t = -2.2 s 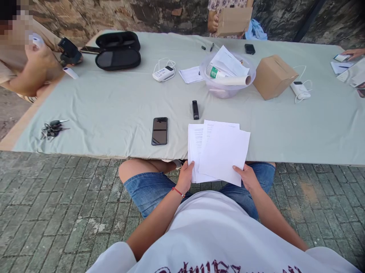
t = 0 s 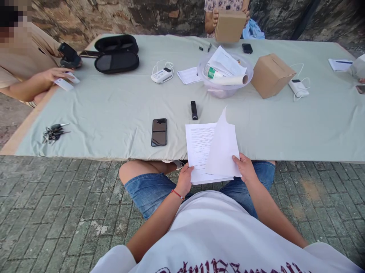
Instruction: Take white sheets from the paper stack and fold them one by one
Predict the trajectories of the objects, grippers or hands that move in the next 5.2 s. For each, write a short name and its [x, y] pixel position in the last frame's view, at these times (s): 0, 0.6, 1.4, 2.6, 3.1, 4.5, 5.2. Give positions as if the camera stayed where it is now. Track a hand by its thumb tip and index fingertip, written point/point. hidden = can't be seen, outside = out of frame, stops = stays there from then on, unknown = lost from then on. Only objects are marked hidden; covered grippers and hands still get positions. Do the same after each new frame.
stack of white paper sheets: [202, 154] [209, 153] [211, 161] [219, 124] [215, 133] [211, 161] [218, 166]
left hand: [196, 167]/[195, 162] [190, 163]/[192, 165] [196, 170]/[197, 169] [204, 132]/[203, 125] [202, 136]/[203, 126] [200, 160]/[206, 161] [210, 169]/[212, 166]
right hand: [233, 156]/[231, 156] [226, 159]/[228, 164] [226, 165]/[222, 164] [228, 138]/[226, 127] [229, 135]/[224, 127] [232, 162]/[231, 166] [237, 154]/[232, 154]

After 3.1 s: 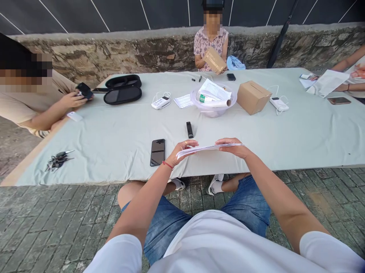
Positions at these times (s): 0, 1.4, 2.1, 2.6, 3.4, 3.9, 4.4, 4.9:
stack of white paper sheets: [209, 149] [209, 177] [216, 181] [217, 178] [214, 178] [214, 178] [214, 179] [215, 183]
left hand: [197, 152]/[197, 143] [198, 176]/[204, 176] [208, 184]/[211, 181] [208, 185]/[211, 181] [206, 184]/[210, 180] [202, 178]/[207, 179] [203, 178]/[206, 178] [200, 178]/[206, 182]
right hand: [221, 149]/[216, 143] [229, 176]/[229, 179] [233, 167]/[229, 167] [231, 163]/[229, 163] [228, 162]/[225, 162] [227, 163]/[226, 162] [212, 150]/[209, 146] [217, 150]/[216, 154]

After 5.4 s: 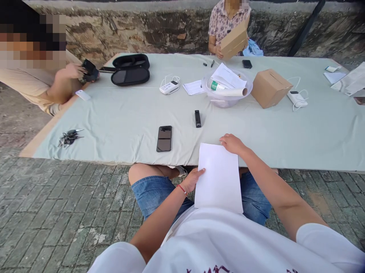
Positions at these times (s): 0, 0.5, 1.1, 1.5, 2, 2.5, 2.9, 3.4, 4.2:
stack of white paper sheets: [219, 177] [221, 177] [221, 176] [219, 176] [216, 172] [220, 160] [220, 156] stops
left hand: [207, 169]/[209, 170] [211, 170]/[212, 171] [210, 171]/[212, 170] [207, 166]/[211, 171] [205, 147]/[204, 151] [210, 135]/[207, 141] [207, 135]/[206, 140] [205, 135]/[207, 139] [204, 134]/[206, 140]
right hand: [222, 142]/[219, 143] [210, 143]/[204, 141] [212, 140]/[208, 138] [215, 144]/[214, 147] [217, 138]/[217, 143] [214, 128]/[212, 132] [207, 128]/[207, 132] [204, 130]/[205, 132] [204, 129]/[204, 134]

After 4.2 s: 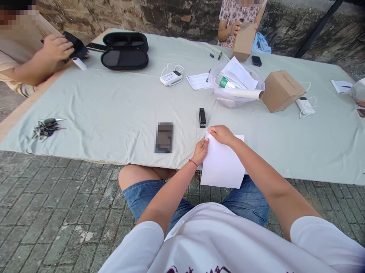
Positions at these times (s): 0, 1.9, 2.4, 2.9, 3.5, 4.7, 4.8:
left hand: [210, 137]/[211, 143] [207, 137]/[208, 142] [207, 137]/[208, 142] [208, 137]/[209, 142] [209, 139]/[207, 132] [208, 137]/[206, 141] [207, 136]/[206, 140]
right hand: [209, 131]/[209, 136] [239, 141]/[235, 142] unknown

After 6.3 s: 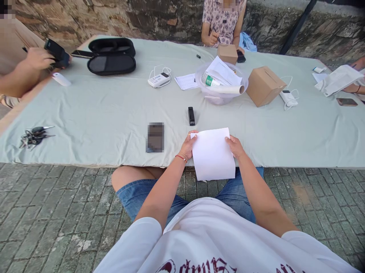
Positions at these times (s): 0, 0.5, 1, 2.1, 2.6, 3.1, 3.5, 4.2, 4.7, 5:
right hand: [226, 138]/[222, 139] [225, 137]/[222, 138] [226, 136]/[223, 137] [227, 137]/[224, 139] [226, 133]/[228, 124] [218, 131]/[219, 135] [204, 133]/[209, 137] [201, 127]/[203, 132] stops

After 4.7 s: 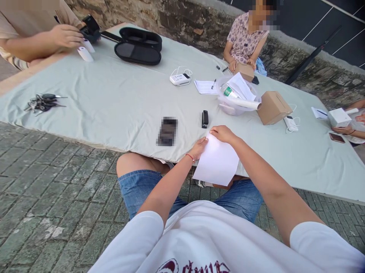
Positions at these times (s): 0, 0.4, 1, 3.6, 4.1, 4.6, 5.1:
stack of white paper sheets: [217, 161] [216, 159] [211, 156] [201, 156] [204, 158] [211, 160] [222, 164]
left hand: [210, 138]/[210, 141] [211, 142]/[210, 147] [204, 141]/[203, 144] [200, 132]/[197, 132] [197, 138]/[194, 139] [197, 147]/[195, 148] [204, 166]/[202, 167]
right hand: [210, 132]/[211, 136] [212, 130]/[213, 134] [206, 130]/[208, 131] [198, 118]/[200, 113] [232, 138]/[226, 144] [222, 178]/[220, 173] [235, 173]/[230, 175]

